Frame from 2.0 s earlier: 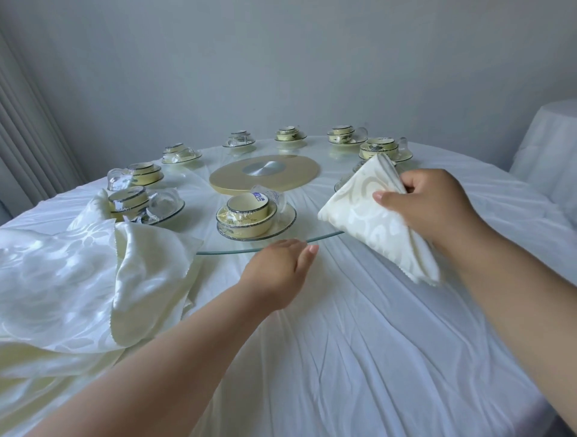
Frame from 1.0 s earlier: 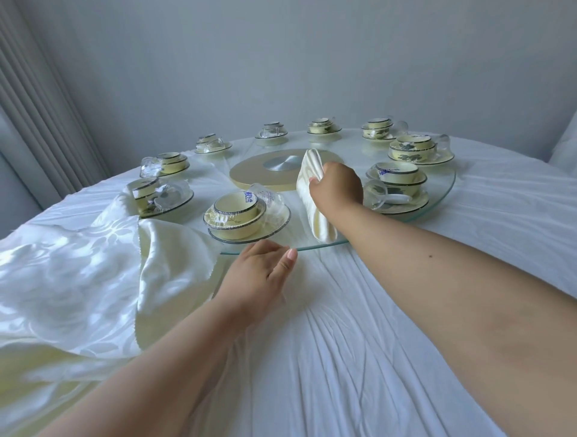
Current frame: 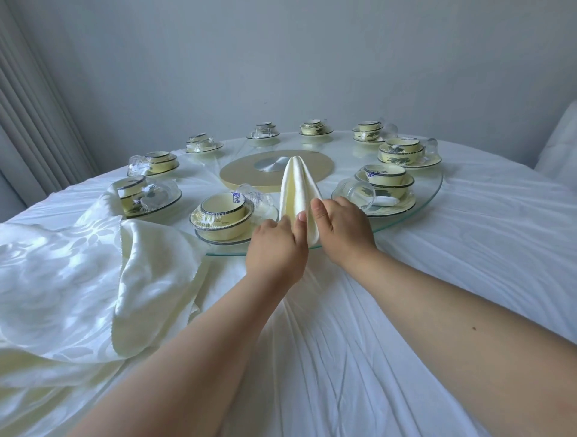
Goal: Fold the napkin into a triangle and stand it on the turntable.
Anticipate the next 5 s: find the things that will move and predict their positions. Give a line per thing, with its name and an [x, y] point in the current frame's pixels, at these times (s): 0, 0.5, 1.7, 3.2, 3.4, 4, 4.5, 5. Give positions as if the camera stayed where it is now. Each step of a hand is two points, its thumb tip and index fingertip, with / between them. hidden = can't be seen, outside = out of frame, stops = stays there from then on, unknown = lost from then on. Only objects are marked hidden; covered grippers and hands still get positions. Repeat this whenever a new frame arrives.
cream damask napkin: [119, 284] [119, 284] [119, 284] [176, 291] [215, 323] [253, 332] [396, 345] [348, 349]
left hand: [298, 211]/[295, 235] [298, 198]/[301, 195] [181, 238]/[161, 236] [108, 266]/[112, 257] [130, 298]/[131, 315] [150, 285]/[127, 273] [256, 326]/[253, 329] [207, 295]/[190, 294]
right hand: [315, 198]/[321, 217] [322, 196]/[312, 215] [246, 201]/[252, 212] [228, 267]/[215, 283] [276, 310]/[310, 325] [285, 277]/[308, 274] [474, 262]/[484, 256] [324, 278]/[333, 261]

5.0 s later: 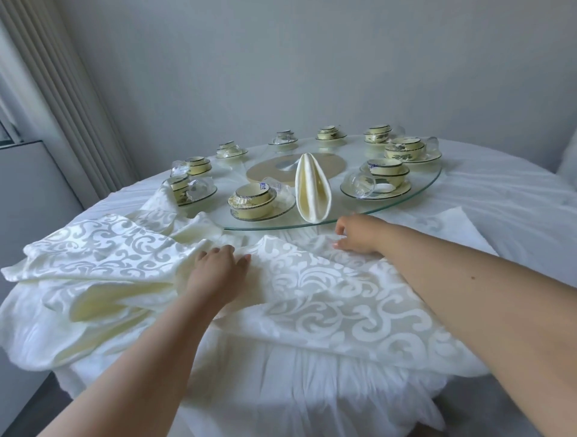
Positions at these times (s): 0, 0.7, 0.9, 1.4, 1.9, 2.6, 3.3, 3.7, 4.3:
cream damask napkin: [352, 302] [391, 312] [394, 322] [302, 318] [315, 306] [356, 308] [344, 316] [346, 316] [348, 307]
left hand: [244, 252]/[231, 255] [310, 270]/[302, 293] [305, 327]/[264, 321] [233, 330]/[194, 346] [221, 303]/[197, 317] [267, 284]/[253, 294] [266, 277]/[250, 290] [269, 283]/[253, 291] [264, 274]/[245, 286]
right hand: [332, 244]/[340, 234] [391, 286]/[410, 283] [427, 286]/[437, 279] [287, 217]/[290, 210] [345, 244]/[367, 227] [409, 237]/[428, 229] [349, 222]/[360, 224] [358, 238]/[382, 236] [359, 228]/[379, 232]

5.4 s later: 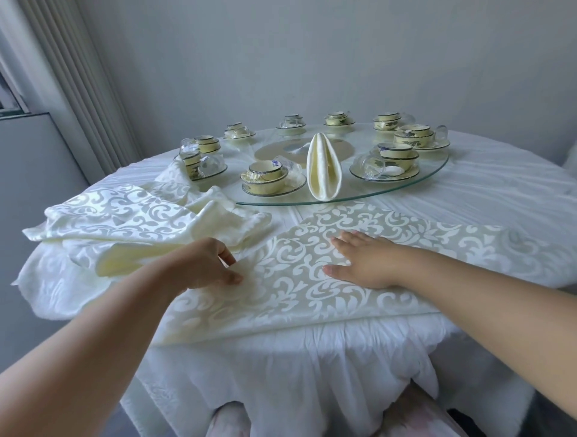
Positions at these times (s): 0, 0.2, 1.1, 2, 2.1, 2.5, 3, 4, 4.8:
cream damask napkin: [338, 270] [331, 270] [332, 263] [361, 270] [370, 270] [367, 270] [370, 271] [375, 275] [382, 273]
left hand: [244, 281]/[235, 266] [237, 280]/[227, 266] [198, 213]/[233, 242] [277, 223]/[271, 234] [285, 224]/[279, 234] [288, 227]/[284, 235] [295, 226]/[287, 217] [317, 254]/[316, 228] [332, 257]/[315, 227]
right hand: [323, 268]/[331, 234] [321, 269]/[329, 233] [249, 335]/[275, 316] [319, 279]/[320, 254] [327, 280]/[327, 258] [328, 276]/[323, 255] [330, 278]/[326, 258] [315, 245]/[315, 240] [390, 288]/[338, 298]

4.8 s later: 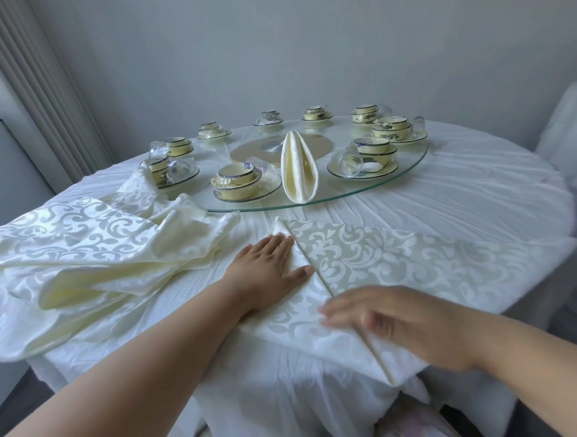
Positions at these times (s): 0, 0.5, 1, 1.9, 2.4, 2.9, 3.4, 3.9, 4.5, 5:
cream damask napkin: [361, 284] [363, 290] [367, 289] [322, 291] [316, 294] [318, 291] [317, 293] [318, 287] [317, 290] [322, 291]
left hand: [309, 266]/[291, 233] [319, 273]/[292, 232] [318, 273]/[292, 232] [289, 248]/[283, 233] [271, 231]/[276, 217] [304, 222]/[287, 217] [273, 226]/[268, 209] [279, 210]/[283, 213] [278, 238]/[293, 233] [275, 236]/[284, 223]
right hand: [363, 313]/[312, 318] [407, 248]/[432, 236] [490, 263]/[488, 253] [361, 228]/[335, 230] [327, 200]/[322, 210] [322, 183]/[318, 204] [288, 242]/[292, 237] [320, 244]/[320, 245] [363, 332]/[358, 328] [330, 251]/[319, 254]

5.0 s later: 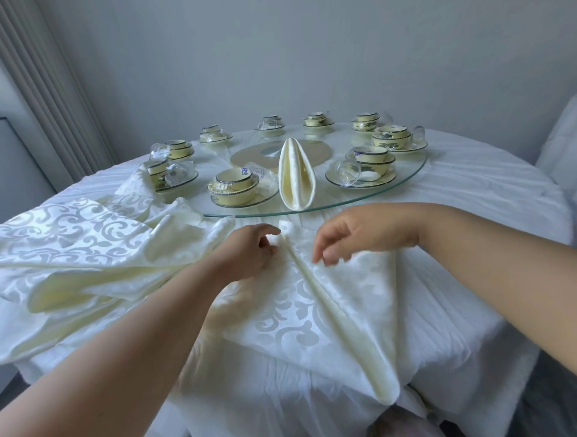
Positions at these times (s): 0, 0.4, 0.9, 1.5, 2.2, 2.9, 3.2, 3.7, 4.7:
cream damask napkin: [316, 302] [315, 305] [315, 303] [315, 307] [316, 304] [315, 296] [302, 195] [307, 220] [303, 320]
left hand: [271, 243]/[281, 230] [268, 241]/[280, 238] [274, 244]/[283, 235] [282, 244]/[287, 236] [277, 244]/[288, 233] [283, 240]/[267, 240] [277, 126]/[259, 124] [289, 212]/[241, 211] [280, 283]/[267, 296]
right hand: [325, 262]/[313, 264] [302, 249]/[287, 242] [297, 244]/[279, 242] [289, 278]/[274, 258] [307, 240]/[304, 242] [291, 235]/[306, 219] [297, 131]/[309, 127] [323, 231]/[353, 213] [308, 290]/[325, 286]

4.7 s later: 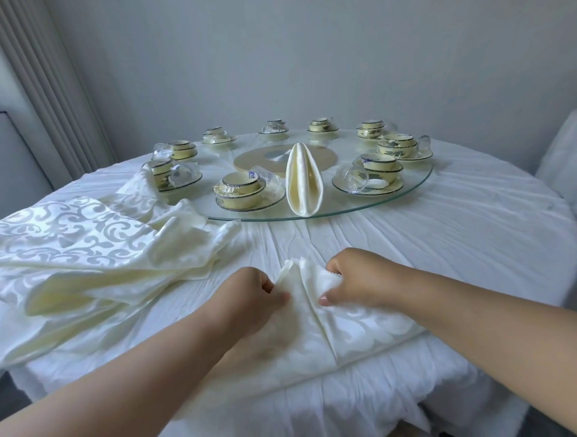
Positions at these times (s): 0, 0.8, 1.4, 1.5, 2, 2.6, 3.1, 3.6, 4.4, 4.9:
cream damask napkin: [311, 329] [312, 328] [308, 326] [309, 326] [363, 310] [378, 329] [388, 337] [388, 338] [392, 334] [364, 272]
left hand: [287, 290]/[274, 302] [284, 291]/[306, 283] [290, 303]/[310, 283] [291, 303]/[309, 283] [295, 271]/[315, 245] [374, 359]/[359, 295] [377, 357]/[357, 294] [358, 374]/[387, 337] [374, 356]/[373, 340] [334, 267]/[332, 287]
right hand: [317, 298]/[334, 295] [308, 281]/[327, 278] [257, 268]/[269, 268] [261, 268]/[276, 270] [307, 238]/[329, 249] [400, 258]/[413, 272] [336, 267]/[300, 278] [368, 280]/[330, 268] [372, 263]/[326, 273] [387, 216]/[350, 247]

